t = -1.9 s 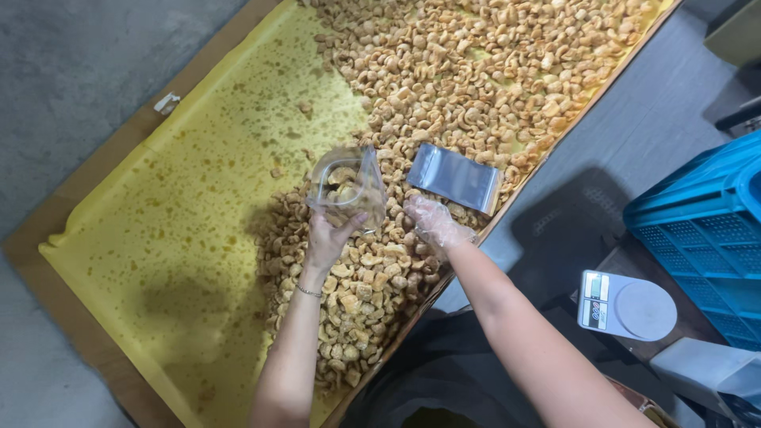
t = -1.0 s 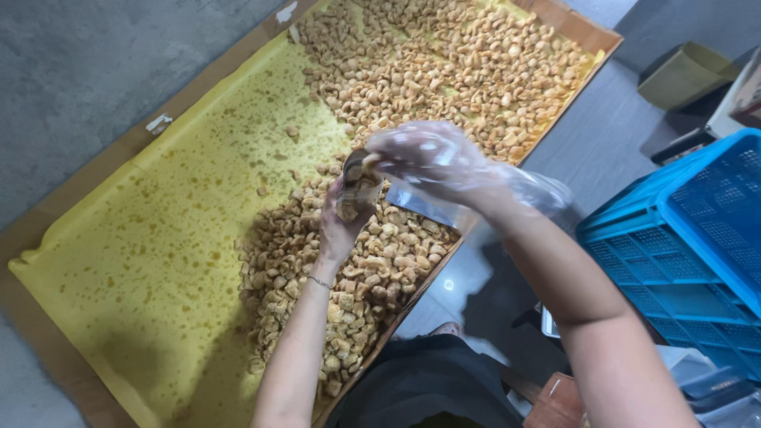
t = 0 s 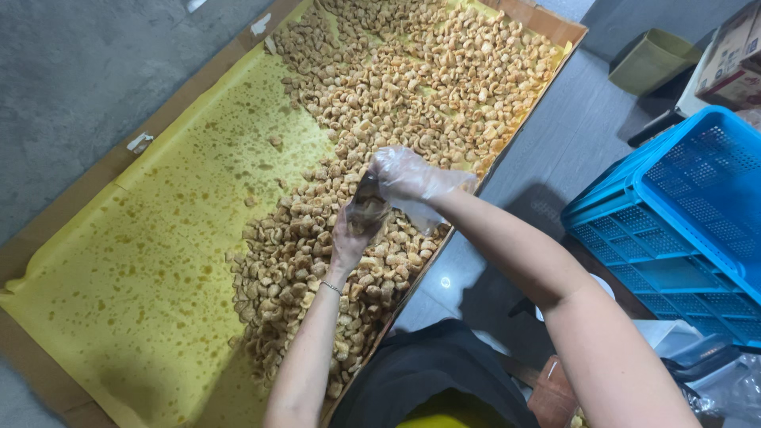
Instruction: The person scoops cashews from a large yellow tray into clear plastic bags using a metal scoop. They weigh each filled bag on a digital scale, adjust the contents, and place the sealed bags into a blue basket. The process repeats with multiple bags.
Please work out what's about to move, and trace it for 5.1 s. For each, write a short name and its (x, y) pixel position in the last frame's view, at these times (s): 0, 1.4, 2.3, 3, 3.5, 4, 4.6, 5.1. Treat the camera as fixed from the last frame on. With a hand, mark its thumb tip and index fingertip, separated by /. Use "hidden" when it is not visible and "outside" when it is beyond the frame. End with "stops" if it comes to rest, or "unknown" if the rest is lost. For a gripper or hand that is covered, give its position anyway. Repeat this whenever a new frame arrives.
clear zip pouch of cashews: (366, 207) (337, 234) (368, 175) (375, 181) (372, 182) (374, 174) (379, 166) (405, 270)
left hand: (382, 224)/(360, 199) (347, 253)/(321, 224) (357, 205)/(332, 148) (374, 175)/(365, 161) (366, 170)/(367, 160) (369, 148)/(363, 144) (362, 149)/(359, 149) (386, 214)/(381, 216)
right hand: (386, 179)/(379, 173) (354, 218)/(352, 208) (411, 202)/(391, 196) (417, 200)/(400, 190) (413, 201)/(397, 193) (420, 197)/(404, 187) (421, 196)/(405, 184) (408, 222)/(394, 198)

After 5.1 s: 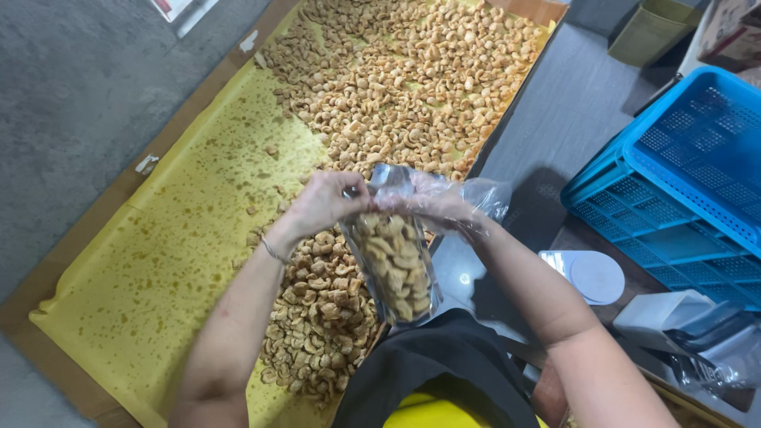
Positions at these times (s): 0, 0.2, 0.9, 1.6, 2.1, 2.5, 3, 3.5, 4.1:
clear zip pouch of cashews: (391, 256) (400, 282) (405, 294) (386, 150) (381, 142) (371, 145) (363, 162) (367, 174) (365, 177)
left hand: (369, 204)/(364, 207) (377, 233)/(374, 233) (388, 247)/(388, 242) (376, 143)/(368, 123) (392, 171)/(337, 95) (371, 160)/(355, 108) (331, 163)/(308, 93) (359, 179)/(363, 154) (354, 155)/(350, 171)
right hand: (387, 208)/(376, 189) (391, 233)/(387, 216) (399, 247)/(393, 241) (429, 194)/(405, 189) (408, 188)/(392, 179) (402, 180)/(384, 172) (399, 197)/(383, 194) (402, 204)/(385, 199) (399, 210)/(384, 201)

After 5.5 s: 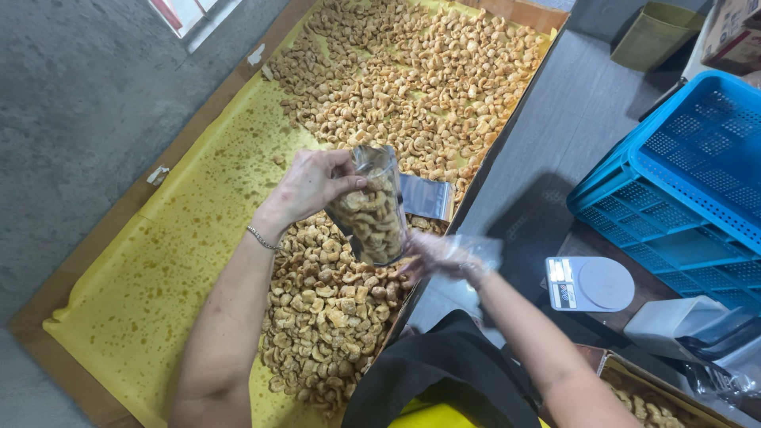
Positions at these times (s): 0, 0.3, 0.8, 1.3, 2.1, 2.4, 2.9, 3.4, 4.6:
clear zip pouch of cashews: (370, 206) (394, 278) (408, 298) (418, 291) (433, 291) (427, 291) (427, 296) (482, 283) (646, 197)
left hand: (364, 186)/(347, 181) (384, 234)/(374, 235) (390, 252)/(385, 249) (406, 235)/(403, 219) (419, 251)/(410, 245) (401, 236)/(386, 238) (452, 241)/(438, 240) (474, 226)/(478, 221) (650, 180)/(652, 188)
right hand: (409, 230)/(396, 247) (396, 233)/(384, 226) (398, 249)/(396, 246) (435, 235)/(430, 237) (460, 237)/(452, 231) (455, 236)/(448, 233) (454, 239)/(441, 246) (525, 234)/(511, 236) (673, 197)/(674, 193)

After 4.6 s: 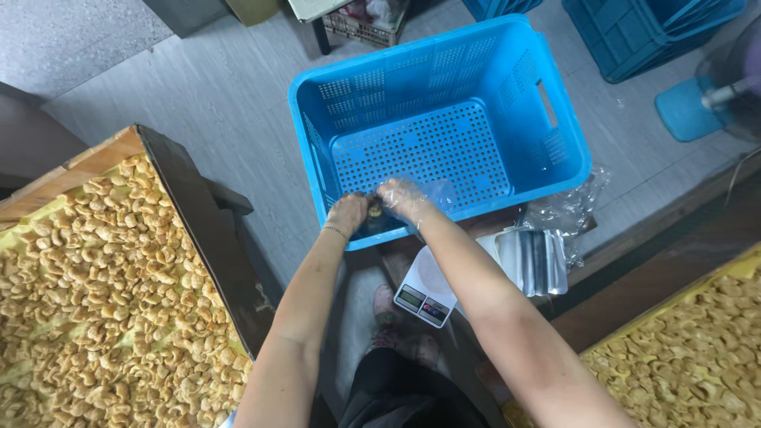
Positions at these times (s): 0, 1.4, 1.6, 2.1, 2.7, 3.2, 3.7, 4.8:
silver-backed clear zip pouch: (248, 426) (248, 426) (248, 426) (248, 426) outside outside outside outside
left hand: (364, 202)/(371, 200) (373, 295)/(368, 293) (258, 402)/(253, 396) (296, 420)/(285, 395) outside outside outside outside
right hand: (387, 201)/(384, 196) (384, 284)/(379, 283) (320, 345)/(315, 343) (303, 390)/(297, 382) outside outside outside outside

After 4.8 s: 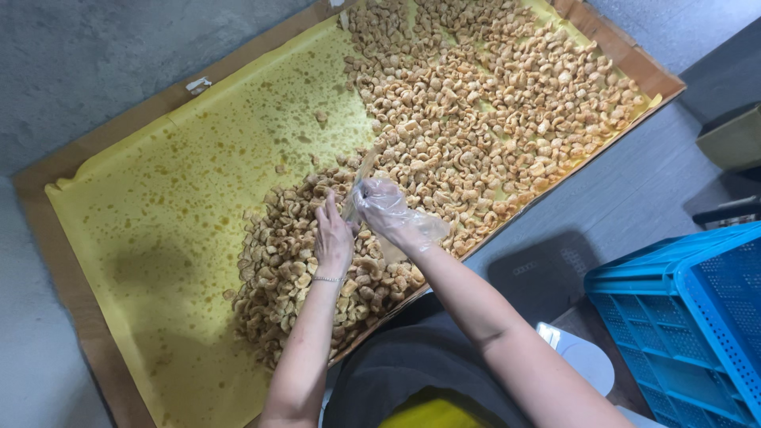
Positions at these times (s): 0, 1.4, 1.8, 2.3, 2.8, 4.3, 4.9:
silver-backed clear zip pouch: (358, 194) (347, 194) (371, 193) (356, 204) (326, 211) (375, 203) (375, 204)
left hand: (342, 220)/(332, 187) (303, 195)/(294, 188) (306, 196)/(315, 201) (353, 202)/(358, 198) (308, 219)/(311, 191) (381, 204)/(365, 186) (371, 212)/(362, 184)
right hand: (356, 192)/(356, 189) (386, 195)/(382, 195) (421, 178)/(415, 184) (356, 199)/(355, 202) (356, 306)/(335, 262) (373, 181)/(393, 147) (388, 154)/(381, 150)

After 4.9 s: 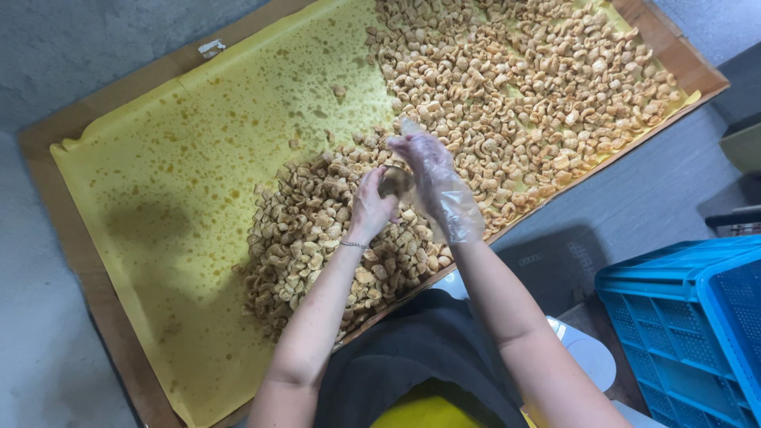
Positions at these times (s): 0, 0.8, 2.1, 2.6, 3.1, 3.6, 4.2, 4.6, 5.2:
silver-backed clear zip pouch: (396, 188) (357, 212) (407, 190) (404, 195) (385, 213) (367, 204) (350, 201) (378, 198) (401, 187)
left hand: (392, 197)/(383, 167) (345, 224)/(345, 191) (411, 216)/(387, 171) (396, 204)/(395, 177) (365, 222)/(369, 192) (353, 220)/(357, 187) (343, 219)/(341, 182) (373, 215)/(366, 178) (395, 189)/(395, 167)
right hand: (418, 137)/(409, 131) (388, 263)/(392, 226) (442, 166)/(446, 148) (437, 155)/(435, 147) (441, 180)/(445, 176) (403, 210)/(417, 175) (405, 219)/(405, 193) (425, 157)/(416, 153) (402, 164)/(397, 161)

